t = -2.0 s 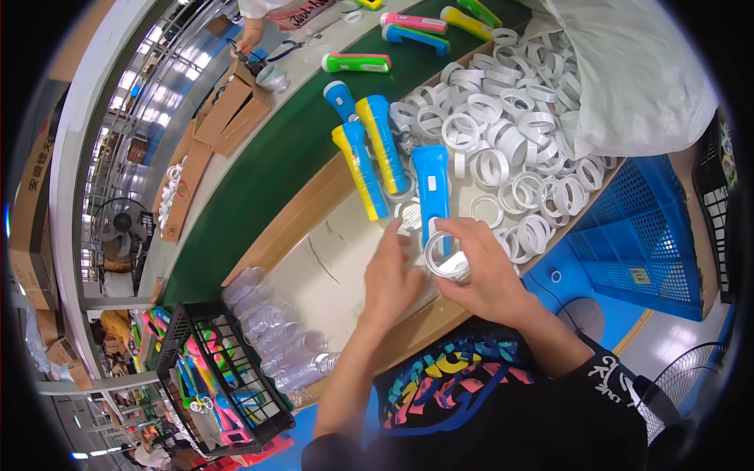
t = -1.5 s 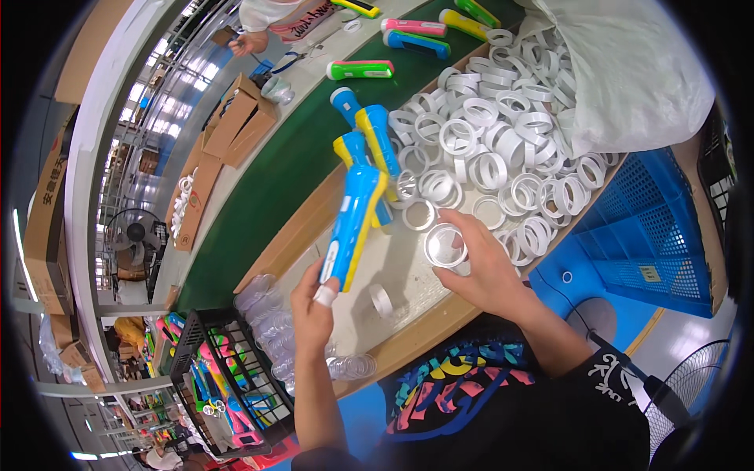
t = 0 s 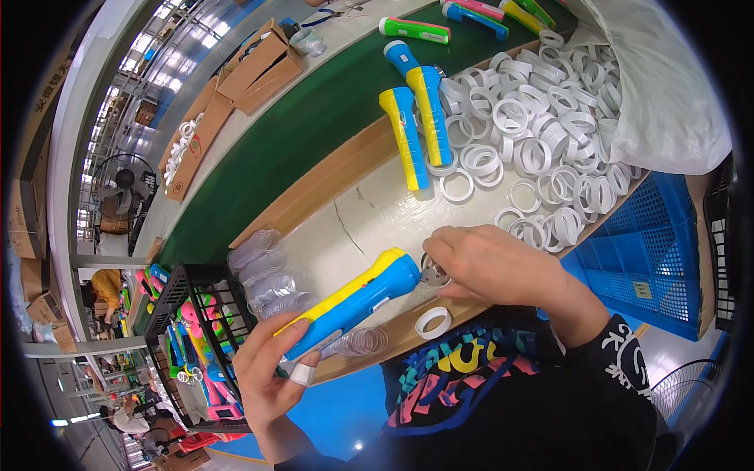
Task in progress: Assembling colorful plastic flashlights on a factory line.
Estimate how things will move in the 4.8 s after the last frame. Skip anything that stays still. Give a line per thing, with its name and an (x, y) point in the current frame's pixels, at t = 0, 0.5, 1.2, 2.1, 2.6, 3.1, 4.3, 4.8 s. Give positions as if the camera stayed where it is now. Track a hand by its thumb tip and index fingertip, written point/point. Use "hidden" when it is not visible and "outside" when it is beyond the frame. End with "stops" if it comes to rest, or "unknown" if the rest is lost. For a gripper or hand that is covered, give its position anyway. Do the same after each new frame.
blue and yellow flashlight: (351, 306) (381, 317) (412, 291) (409, 303) (409, 311) (406, 265) (333, 99) (333, 99)
white plastic ring: (436, 268) (441, 288) (444, 245) (409, 232) (428, 249) (418, 224) (307, 89) (307, 89)
clear plastic lens: hidden hidden hidden hidden hidden hidden (366, 343) (412, 250)
left hand: (316, 356)/(300, 326) (359, 353)/(352, 310) (380, 331)/(377, 290) (368, 324)/(423, 306) (427, 363)/(449, 315) (426, 312)/(410, 278) (375, 345)/(372, 334) (388, 254)/(387, 238)
right hand: (448, 286)/(448, 259) (432, 323)/(401, 261) (427, 219)/(403, 248) (434, 209)/(395, 207) (434, 241)/(425, 235) (423, 203)/(416, 197) (442, 215)/(426, 239) (434, 219)/(417, 244)

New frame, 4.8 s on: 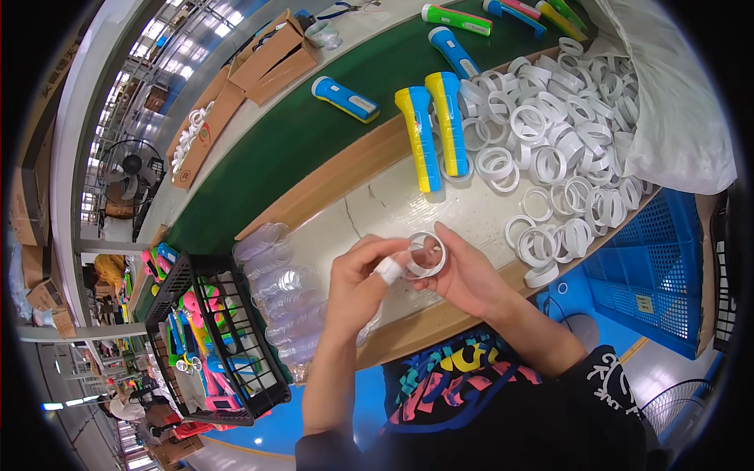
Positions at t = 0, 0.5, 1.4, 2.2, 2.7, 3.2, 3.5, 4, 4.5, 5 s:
blue and yellow flashlight: (419, 138) (398, 140) (393, 271) (402, 295) (378, 276) (423, 298) (445, 330) (420, 291) (425, 266) (315, 131)
white plastic ring: (424, 254) (448, 230) (451, 215) (472, 232) (406, 228) (432, 250) (464, 269) (428, 233) (444, 221) (301, 115)
clear plastic lens: (421, 253) (457, 224) hidden hidden hidden (422, 250) hidden hidden hidden hidden
left hand: (396, 255)/(397, 239) (404, 169)/(391, 154) (360, 331)/(373, 275) (381, 339)/(379, 291) (377, 318)/(367, 276) (447, 339)/(432, 308) (446, 374)/(459, 344) (416, 322)/(428, 299) (433, 307)/(430, 283) (358, 180)/(333, 157)
right hand: (445, 222)/(426, 247) (477, 200)/(440, 212) (456, 201)/(426, 194) (430, 265)/(408, 233) (416, 203)/(385, 210) (426, 259)/(417, 242) (480, 275)/(459, 271) (431, 215)/(411, 218) (431, 214)/(419, 200) (494, 184)/(498, 164)

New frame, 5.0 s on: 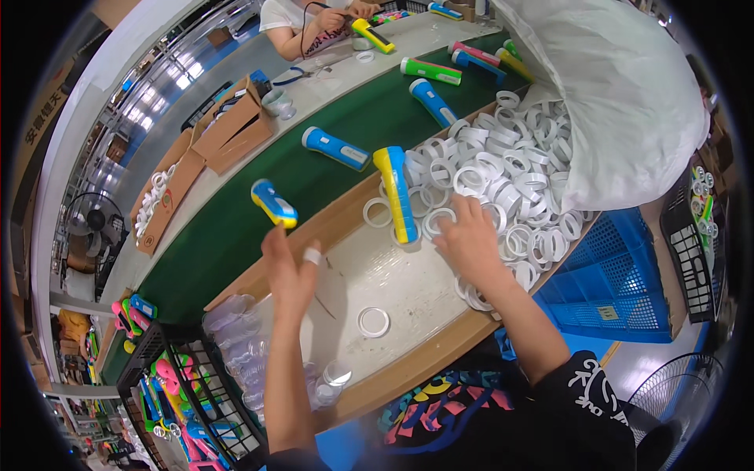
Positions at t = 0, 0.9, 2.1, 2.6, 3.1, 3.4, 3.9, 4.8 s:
blue and yellow flashlight: (273, 204) (309, 155) stops
yellow and blue flashlight: (396, 194) (396, 194) (397, 187) (396, 195) (394, 188) (350, 260) (370, 371) (358, 359)
white plastic ring: (259, 187) (277, 157) stops
white plastic ring: hidden (391, 287) (422, 297) (433, 306) (431, 289) (426, 281) (395, 300) (392, 326)
left hand: (317, 252)/(293, 231) (329, 337)/(333, 310) (418, 220)/(388, 183) (402, 271)/(404, 255) (413, 218)/(381, 193) (345, 306)/(330, 254) (347, 416)/(342, 363) (330, 385)/(350, 369)
right hand: (441, 243)/(443, 225) (409, 265)/(397, 284) (439, 276)/(423, 293) (447, 283)/(430, 300) (452, 268)/(433, 284) (446, 261)/(415, 270) (409, 276)/(379, 276) (384, 311)/(362, 310)

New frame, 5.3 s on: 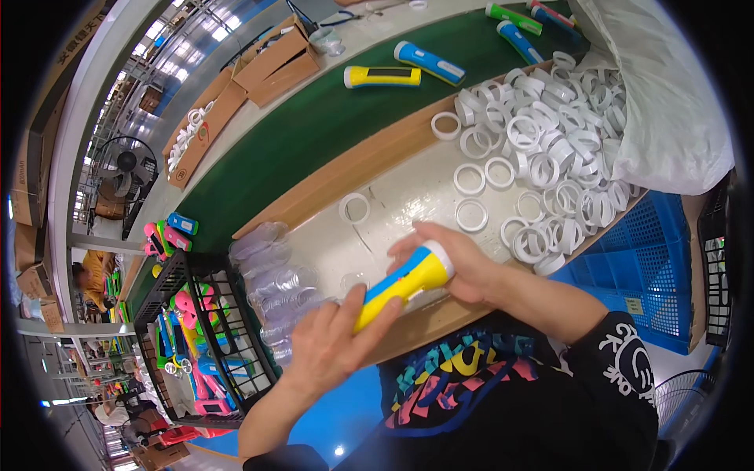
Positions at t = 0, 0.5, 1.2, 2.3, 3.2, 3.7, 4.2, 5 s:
yellow and blue flashlight: (401, 286) (399, 282) (435, 341) (415, 286) (415, 288) (298, 132) (331, 66) (331, 66)
white plastic ring: (439, 260) (421, 236) (446, 273) (419, 231) (421, 234) (288, 91) (304, 79) (304, 79)
left hand: (362, 330)/(389, 300) (399, 324)/(383, 279) (400, 380)/(459, 355) (397, 290)/(422, 279) (429, 324)/(425, 293) (288, 148)/(303, 145) (487, 276)/(490, 247) (301, 286)/(304, 268)
right hand: (417, 221)/(391, 250) (430, 205)/(399, 216) (466, 271)/(444, 268) (432, 220)/(406, 207) (461, 239)/(456, 206) (586, 165)/(615, 151) (498, 172)/(515, 151) (344, 292)/(350, 279)

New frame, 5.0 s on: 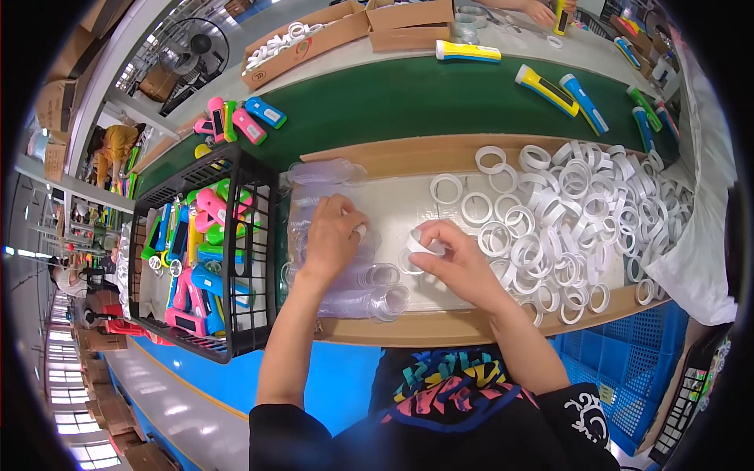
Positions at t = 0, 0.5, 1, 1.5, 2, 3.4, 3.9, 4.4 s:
pink and yellow flashlight: hidden hidden (208, 212) (235, 182) (361, 255) (451, 376) (499, 310) (486, 293)
white plastic ring: (425, 244) (418, 243) (411, 252) (426, 236) (440, 234) hidden (551, 301) (514, 286)
clear plastic lens: (364, 237) (386, 232) (411, 252) (426, 236) (440, 234) hidden hidden hidden
left hand: (351, 235)/(365, 218) (381, 218)/(380, 216) (220, 202)/(203, 193) (216, 208)/(220, 169) (325, 309)/(348, 241) (419, 400)/(458, 357) (450, 348)/(479, 298) (445, 322)/(482, 293)
right hand: (415, 261)/(422, 251) (413, 267)/(416, 211) (414, 274)/(411, 224) (418, 263)/(436, 197) (432, 264)/(442, 220) (498, 437)/(480, 414) (545, 252)/(504, 228) (505, 235)/(471, 252)

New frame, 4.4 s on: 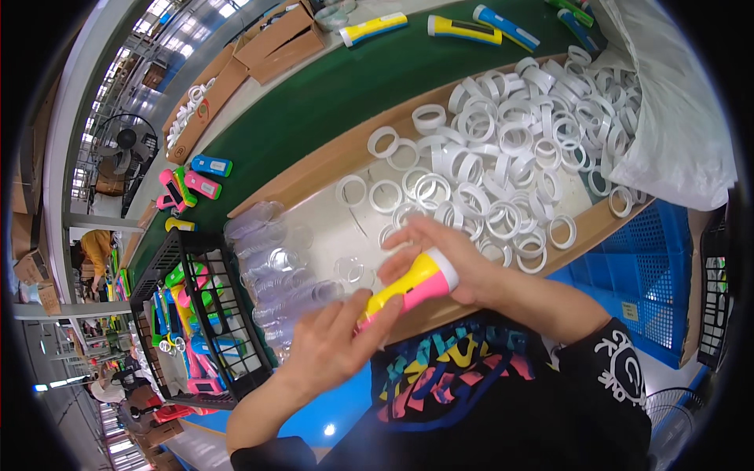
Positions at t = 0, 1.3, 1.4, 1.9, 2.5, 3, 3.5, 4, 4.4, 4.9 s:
pink and yellow flashlight: (406, 288) (409, 281) (400, 318) (418, 255) (419, 273) (397, 301) (404, 313) (403, 280) (312, 122) (325, 62)
white plastic ring: (442, 268) (452, 254) (458, 288) (443, 258) (426, 227) (395, 241) (401, 251) (415, 233) (277, 134) (292, 69)
clear plastic lens: hidden hidden hidden hidden (427, 221) (395, 233) hidden hidden hidden hidden
left hand: (375, 329)/(393, 294) (385, 321)/(391, 287) (393, 334)/(391, 293) (407, 300)/(407, 261) (438, 312)/(417, 268) (363, 296)/(426, 287) (412, 350)/(436, 316) (421, 312)/(406, 289) (322, 234)/(313, 208) (343, 268)/(340, 265)
right hand: (410, 223)/(384, 252) (434, 215)/(401, 230) (441, 239)/(404, 239) (434, 205)/(420, 228) (440, 208)/(418, 200) (420, 234)/(398, 216) (401, 242)/(387, 229) (410, 234)/(406, 204) (394, 259)/(396, 243) (413, 225)/(412, 203)

